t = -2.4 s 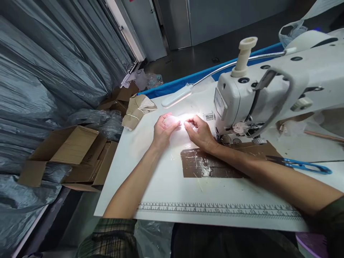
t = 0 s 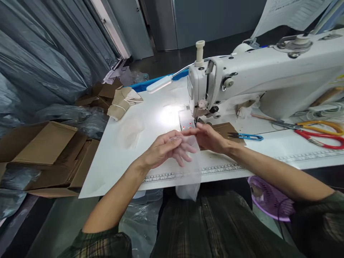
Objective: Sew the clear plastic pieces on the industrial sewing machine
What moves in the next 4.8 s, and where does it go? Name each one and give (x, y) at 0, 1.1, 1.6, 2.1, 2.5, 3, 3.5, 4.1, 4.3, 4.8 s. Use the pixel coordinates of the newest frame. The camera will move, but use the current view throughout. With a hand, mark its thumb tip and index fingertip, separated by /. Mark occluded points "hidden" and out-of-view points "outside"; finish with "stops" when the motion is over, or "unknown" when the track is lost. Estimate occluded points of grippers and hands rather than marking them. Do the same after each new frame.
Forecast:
translucent plastic piece: (188, 163) (192, 141) (192, 139) (185, 135) (191, 132) stops
left hand: (185, 140)/(185, 143) (191, 136)/(191, 137) (187, 132)/(186, 133) (191, 119)/(190, 113) (192, 141)/(193, 141) (190, 135)/(192, 135) (193, 139)/(193, 139) stops
right hand: (195, 127)/(181, 137) (201, 136)/(197, 132) (197, 139)/(199, 143) (197, 132)/(194, 129) (202, 132)/(193, 131) (206, 134)/(197, 135) (205, 137)/(195, 136) (204, 135)/(195, 130) (205, 133)/(196, 128) (207, 135)/(196, 133)

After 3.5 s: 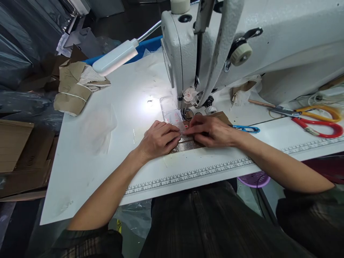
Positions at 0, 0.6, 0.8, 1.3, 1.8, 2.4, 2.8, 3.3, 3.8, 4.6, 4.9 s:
translucent plastic piece: (178, 129) (179, 129) (179, 129) (178, 128) (175, 129) (176, 127) (176, 128) (176, 125) (178, 123) stops
left hand: (179, 138)/(179, 138) (177, 137)/(180, 137) (178, 137)/(181, 137) (178, 137)/(181, 137) (179, 136)/(177, 124) (176, 134)/(175, 126) (177, 134)/(175, 125) (180, 130)/(179, 121) (180, 128)/(183, 117) (180, 129)/(183, 118) (180, 130)/(180, 121)
right hand: (194, 135)/(182, 133) (193, 130)/(182, 124) (193, 129)/(182, 122) (196, 132)/(182, 129) (194, 135)/(182, 132) (195, 136)/(181, 134) (195, 136)/(182, 133) (194, 136)/(182, 133) stops

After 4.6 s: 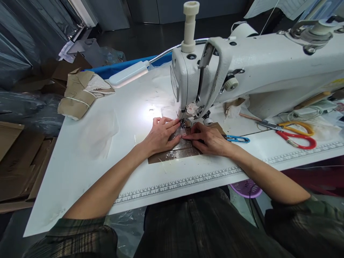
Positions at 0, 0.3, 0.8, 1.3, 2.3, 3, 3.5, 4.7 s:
translucent plastic piece: (178, 130) (179, 130) (179, 129) (178, 127) (175, 122) (174, 119) (172, 114) (171, 113)
left hand: (180, 137)/(183, 127) (180, 137)/(180, 129) (179, 147)/(181, 145) (179, 147)/(183, 144) (179, 145)/(183, 138) (180, 143)/(181, 132) (181, 141)/(180, 127) (174, 122)/(178, 115)
right hand: (193, 142)/(182, 139) (193, 141)/(182, 138) (194, 141)/(183, 139) (193, 140)/(183, 139) (190, 137)/(182, 131) (190, 138)/(183, 131) (195, 128)/(191, 129) (197, 137)/(191, 134)

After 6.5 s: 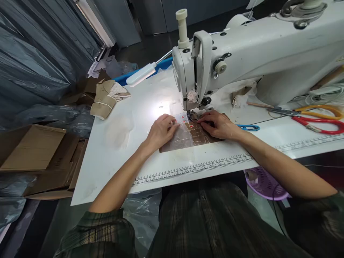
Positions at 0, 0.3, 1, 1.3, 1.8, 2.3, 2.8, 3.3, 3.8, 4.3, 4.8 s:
translucent plastic piece: (181, 138) (177, 135) (146, 107) (146, 105) (146, 104) (148, 103) (144, 109) (142, 113) (145, 112) (145, 107) (144, 107)
left hand: (178, 126)/(178, 125) (175, 126)/(171, 127) (143, 93)/(136, 89) (143, 92)/(135, 88) (144, 92)/(138, 90) (145, 93)/(138, 88) (142, 98)/(139, 92) (141, 102)/(141, 92) (144, 99)/(142, 93) (140, 96)/(135, 92) (139, 94)/(135, 91)
right hand: (202, 125)/(196, 125) (196, 128)/(191, 124) (151, 98)/(151, 98) (152, 98)/(152, 98) (153, 97)/(153, 98) (155, 96)/(152, 95) (147, 96)/(144, 96) (140, 101)/(142, 103) (145, 99)/(148, 101) (146, 101)/(150, 106) (147, 103)/(151, 106)

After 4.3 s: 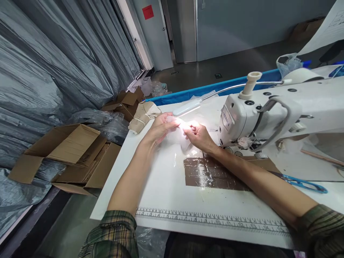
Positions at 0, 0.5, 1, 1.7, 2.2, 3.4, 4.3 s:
translucent plastic piece: (183, 135) (182, 134) (183, 130) (188, 155) (210, 166) (215, 169) (216, 170)
left hand: (183, 125)/(177, 119) (181, 123)/(176, 118) (179, 120)/(176, 116) (191, 154)/(189, 147) (204, 155)/(202, 150) (226, 173)/(232, 167) (223, 172)/(224, 174)
right hand: (185, 128)/(186, 133) (185, 131)/(188, 133) (189, 131)/(188, 135) (193, 164)/(192, 146) (225, 169)/(225, 171) (232, 174)/(224, 171) (233, 167)/(221, 160)

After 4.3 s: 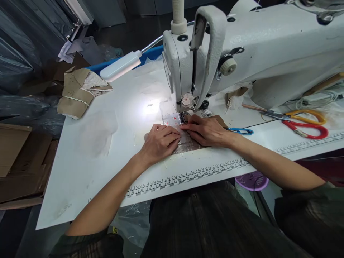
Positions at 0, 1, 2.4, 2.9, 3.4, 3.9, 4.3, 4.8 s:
translucent plastic piece: (175, 140) (176, 137) (175, 134) (175, 129) (174, 126) (174, 123) (174, 120) (173, 115)
left hand: (180, 140)/(182, 141) (179, 141)/(180, 141) (179, 136)/(181, 128) (179, 130)/(181, 124) (178, 131)/(181, 125) (178, 130)/(182, 125) (178, 131)/(182, 129) (179, 126)/(181, 123)
right hand: (190, 133)/(180, 130) (194, 130)/(184, 127) (192, 140)/(183, 137) (191, 136)/(183, 133) (192, 137)/(183, 134) (191, 136)/(183, 133) (192, 135)/(183, 132) (190, 133)/(182, 128)

